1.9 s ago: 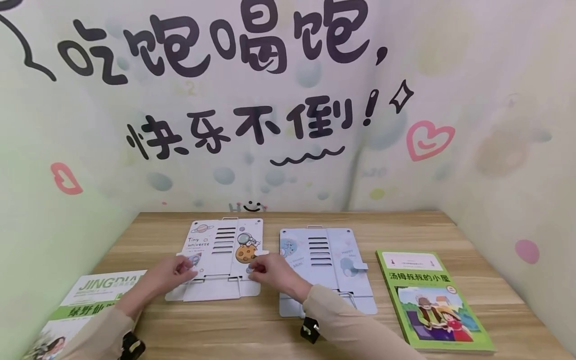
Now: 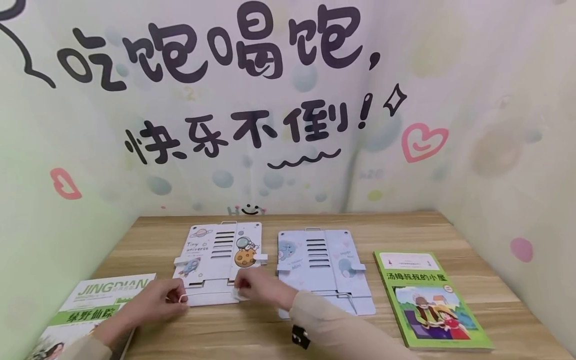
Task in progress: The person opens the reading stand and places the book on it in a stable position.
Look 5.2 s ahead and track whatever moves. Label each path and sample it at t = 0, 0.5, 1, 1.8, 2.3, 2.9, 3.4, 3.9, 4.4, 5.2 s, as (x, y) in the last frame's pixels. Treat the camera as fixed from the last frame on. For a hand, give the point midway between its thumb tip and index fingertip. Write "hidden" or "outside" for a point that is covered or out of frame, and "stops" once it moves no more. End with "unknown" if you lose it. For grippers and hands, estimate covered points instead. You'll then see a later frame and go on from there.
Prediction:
white astronaut-print reading stand: (219, 260) (219, 260) (220, 260) (219, 257) (217, 252) (214, 250) (213, 249) (212, 249) (214, 251) (216, 254)
left hand: (187, 302) (181, 242) (185, 247) (183, 245) (180, 241) (175, 240) (173, 241) (168, 231) (218, 203) (247, 211)
right hand: (239, 287) (262, 241) (259, 249) (257, 242) (256, 238) (256, 237) (255, 237) (256, 239) (258, 242) (257, 248)

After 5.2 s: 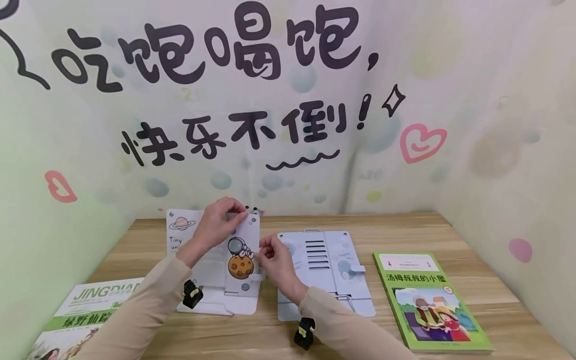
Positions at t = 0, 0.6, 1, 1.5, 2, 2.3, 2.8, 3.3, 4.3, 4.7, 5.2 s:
white astronaut-print reading stand: (214, 257) (205, 269) (198, 282) (194, 293) (194, 294) (195, 293) (209, 285) (213, 286) (210, 288) stops
left hand: (245, 213) (237, 231) (230, 251) (221, 265) (222, 266) (225, 263) (230, 254) (228, 259) (223, 264) (220, 263) (216, 262)
right hand: (256, 250) (267, 243) (260, 247) (263, 254) (260, 256) (258, 255) (271, 254) (280, 269) (235, 298) stops

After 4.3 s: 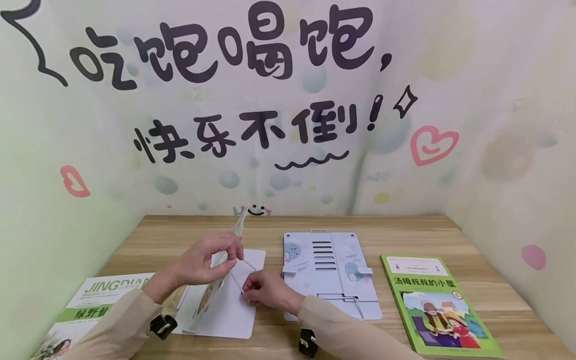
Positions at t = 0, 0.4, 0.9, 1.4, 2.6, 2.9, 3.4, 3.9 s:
white astronaut-print reading stand: (219, 285) (217, 286) (215, 286) (217, 283) (223, 268) (225, 256) (225, 240) (227, 235)
left hand: (233, 262) (230, 260) (226, 259) (232, 256) (227, 218) (204, 219) (186, 231) (186, 228)
right hand: (243, 296) (242, 298) (242, 299) (244, 299) (223, 294) (253, 261) (265, 225) (264, 217)

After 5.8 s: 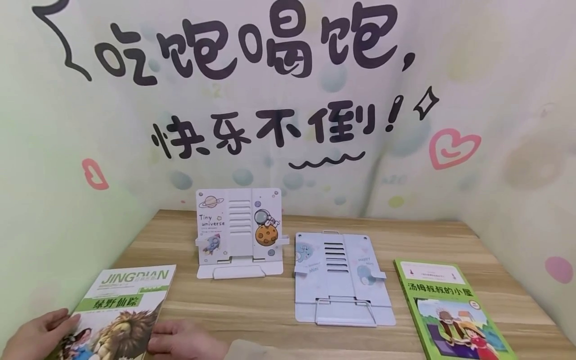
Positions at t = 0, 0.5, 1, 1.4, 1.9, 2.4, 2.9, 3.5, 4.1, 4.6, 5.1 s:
JINGDIAN book with lion cover: (115, 317) (119, 315) (134, 281) (207, 212) (236, 192) (238, 211) (239, 220) stops
right hand: (145, 338) (154, 335) (183, 288) (247, 219) (273, 201) (273, 215) (271, 228) (273, 228) (315, 215) (371, 266) (370, 302)

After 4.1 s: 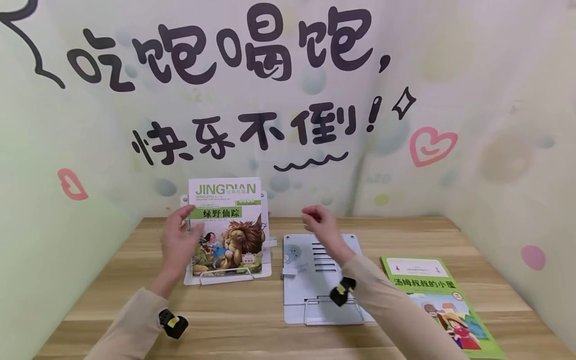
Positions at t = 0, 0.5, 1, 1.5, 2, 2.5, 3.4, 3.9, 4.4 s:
left hand: (200, 217) (274, 255) (302, 297) (307, 309) (306, 310) (306, 315) (307, 316) (282, 255) (283, 259)
right hand: (301, 216) (357, 265) (357, 300) (356, 306) (359, 309) (360, 310) (363, 315) (368, 262) (361, 262)

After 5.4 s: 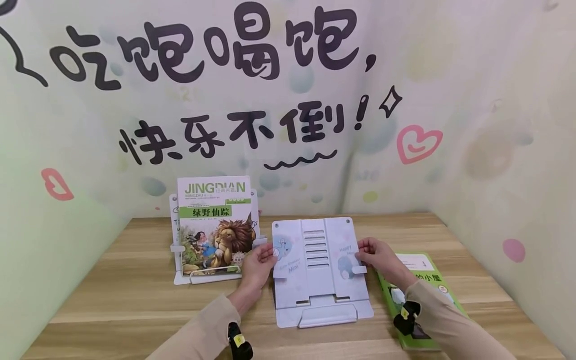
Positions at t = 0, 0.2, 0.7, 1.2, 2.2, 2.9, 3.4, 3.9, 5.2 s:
light blue elephant-print reading stand: (319, 266) (320, 264) (321, 259) (320, 255) (318, 262) (317, 273) (314, 279) (314, 280) (310, 267)
left hand: (275, 252) (276, 249) (279, 239) (279, 226) (347, 225) (343, 240) (341, 248) (342, 250) (322, 236)
right hand: (355, 251) (358, 251) (364, 254) (364, 257) (360, 271) (366, 250) (357, 253) (358, 253) (368, 254)

